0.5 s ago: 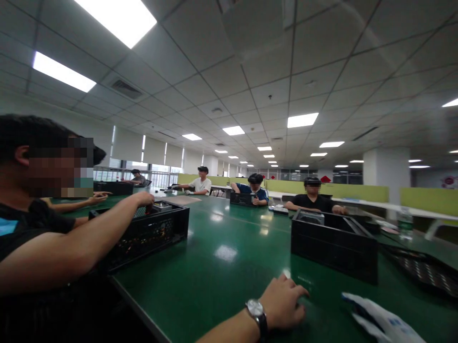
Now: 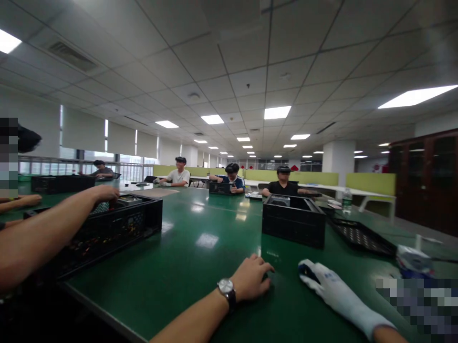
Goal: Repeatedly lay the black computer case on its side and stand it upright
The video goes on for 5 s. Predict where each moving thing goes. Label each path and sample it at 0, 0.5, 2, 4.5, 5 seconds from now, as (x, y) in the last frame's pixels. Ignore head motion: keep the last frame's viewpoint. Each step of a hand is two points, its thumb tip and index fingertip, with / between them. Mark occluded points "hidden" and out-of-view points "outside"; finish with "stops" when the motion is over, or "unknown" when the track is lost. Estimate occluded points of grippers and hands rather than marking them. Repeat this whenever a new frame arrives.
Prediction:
black open computer case: (293, 220) (293, 220) (297, 284) (261, 276) (276, 282)
left hand: (271, 282)/(274, 272) (277, 255)/(268, 256) (286, 266)/(274, 260) (254, 280)/(278, 247) (284, 337)/(310, 294)
right hand: (305, 280)/(300, 270) (308, 281)/(299, 259) (347, 275)/(337, 262) unknown

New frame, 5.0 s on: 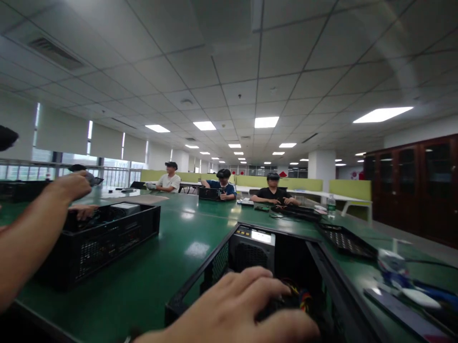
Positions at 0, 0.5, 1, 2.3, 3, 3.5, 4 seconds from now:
black open computer case: (276, 295) (290, 268) (280, 230) (280, 230) (281, 227) (284, 226) (289, 273)
left hand: outside/(309, 306) (263, 299)/(288, 296) (283, 292)/(283, 282) (276, 306)/(281, 296) (270, 215)/(267, 205) (277, 213)/(268, 218) (274, 254)/(259, 258)

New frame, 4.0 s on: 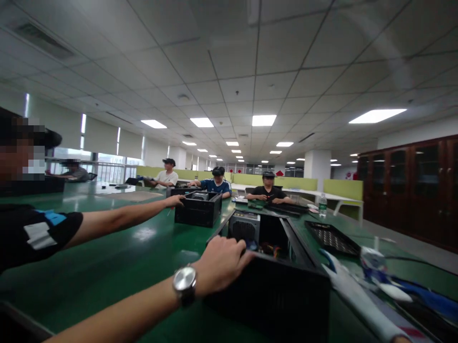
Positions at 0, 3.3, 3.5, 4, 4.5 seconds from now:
black open computer case: (266, 272) (260, 272) (262, 235) (264, 226) (264, 226)
left hand: (254, 252)/(240, 256) (225, 299)/(246, 292) (252, 256)/(261, 248) (259, 274)/(257, 274) (261, 280)/(261, 280)

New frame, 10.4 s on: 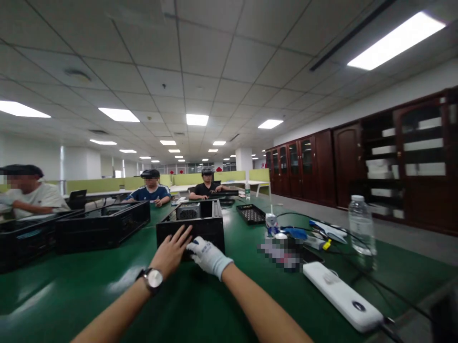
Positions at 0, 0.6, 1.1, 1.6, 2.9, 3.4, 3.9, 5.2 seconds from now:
black open computer case: (192, 227) (194, 218) (194, 218) (194, 218) (186, 244) (144, 305) stops
left hand: (180, 254)/(194, 244) (177, 264)/(176, 266) (188, 269)/(183, 278) (185, 263)/(186, 264) (193, 242)/(182, 239) (150, 315)/(177, 277) (156, 338)/(156, 322) outside/(149, 286)
right hand: (192, 260)/(186, 253) (216, 261)/(209, 255) (215, 265)/(207, 260) (214, 270)/(206, 266) (235, 257)/(231, 253) unknown

